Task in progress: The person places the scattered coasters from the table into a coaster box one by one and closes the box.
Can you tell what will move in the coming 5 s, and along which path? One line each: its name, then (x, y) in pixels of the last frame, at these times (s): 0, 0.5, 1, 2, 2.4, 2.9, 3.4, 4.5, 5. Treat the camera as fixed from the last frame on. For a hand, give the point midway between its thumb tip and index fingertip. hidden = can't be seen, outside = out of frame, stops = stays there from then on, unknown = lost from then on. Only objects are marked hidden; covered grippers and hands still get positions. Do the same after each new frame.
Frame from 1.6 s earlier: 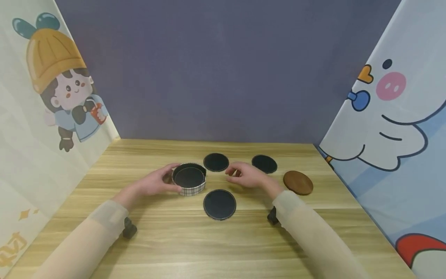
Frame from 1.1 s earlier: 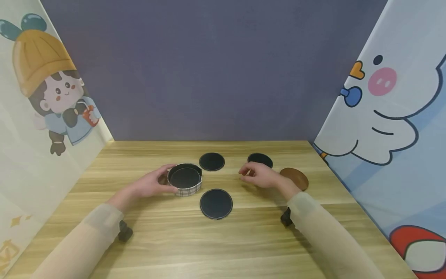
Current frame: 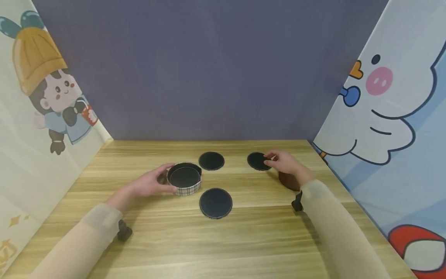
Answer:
black round coaster: (259, 161) (259, 161) (258, 163) (252, 179) (250, 183) (250, 186) stops
right hand: (266, 160) (260, 159) (258, 163) (251, 179) (252, 184) (254, 188) (253, 187) (247, 190) (248, 189)

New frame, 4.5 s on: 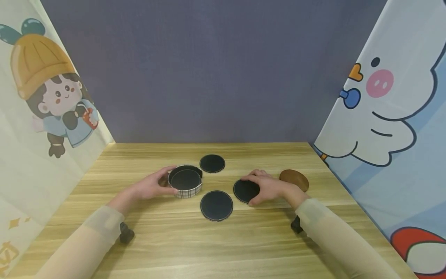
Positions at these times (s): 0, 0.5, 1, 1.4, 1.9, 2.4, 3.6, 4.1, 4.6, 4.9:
black round coaster: (247, 191) (247, 191) (248, 185) (244, 182) (233, 180) (221, 182) (195, 178) (189, 178) (185, 179) (183, 179)
right hand: (247, 193) (247, 192) (247, 186) (243, 183) (233, 182) (220, 182) (193, 179) (188, 179) (183, 179) (182, 179)

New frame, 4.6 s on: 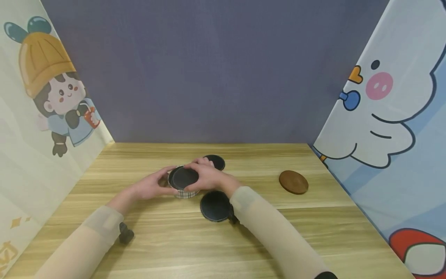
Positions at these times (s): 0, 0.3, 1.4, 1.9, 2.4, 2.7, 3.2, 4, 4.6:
black round coaster: (217, 206) (217, 206) (217, 206) (217, 206) (217, 206) (217, 206) (216, 207) (230, 202) (235, 201)
right hand: (184, 179) (182, 179) (191, 177) (213, 186) (226, 194) (227, 199) (216, 210) (230, 206) (234, 204)

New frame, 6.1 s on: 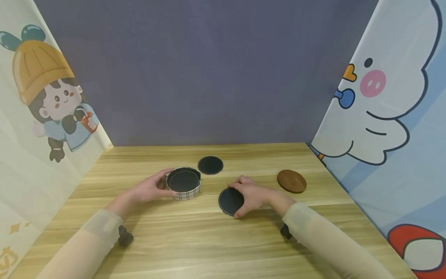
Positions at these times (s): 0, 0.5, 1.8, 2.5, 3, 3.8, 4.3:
black round coaster: (233, 201) (232, 201) (224, 185) (207, 179) (196, 176) (183, 178) (180, 179)
right hand: (233, 202) (233, 203) (224, 185) (207, 179) (196, 176) (183, 177) (180, 179)

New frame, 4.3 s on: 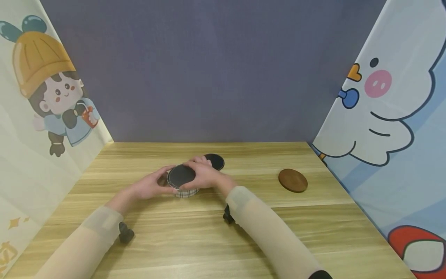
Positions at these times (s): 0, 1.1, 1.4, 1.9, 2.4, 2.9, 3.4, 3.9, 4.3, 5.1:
right hand: (182, 176) (183, 176) (183, 177) (193, 171) (213, 174) (228, 178) (232, 176) (225, 169) (216, 166) (210, 167)

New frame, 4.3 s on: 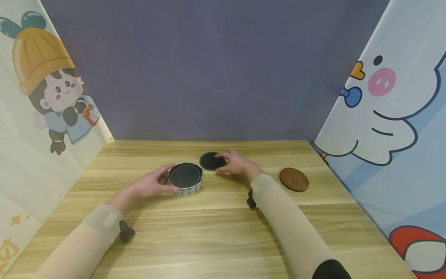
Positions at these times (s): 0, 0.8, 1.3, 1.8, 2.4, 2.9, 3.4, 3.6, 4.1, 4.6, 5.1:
black round coaster: (212, 161) (211, 161) (217, 167) (224, 175) (232, 187) (234, 193) stops
right hand: (217, 164) (211, 165) (217, 171) (225, 181) (233, 193) (236, 199) (238, 197) (239, 195) (232, 195) stops

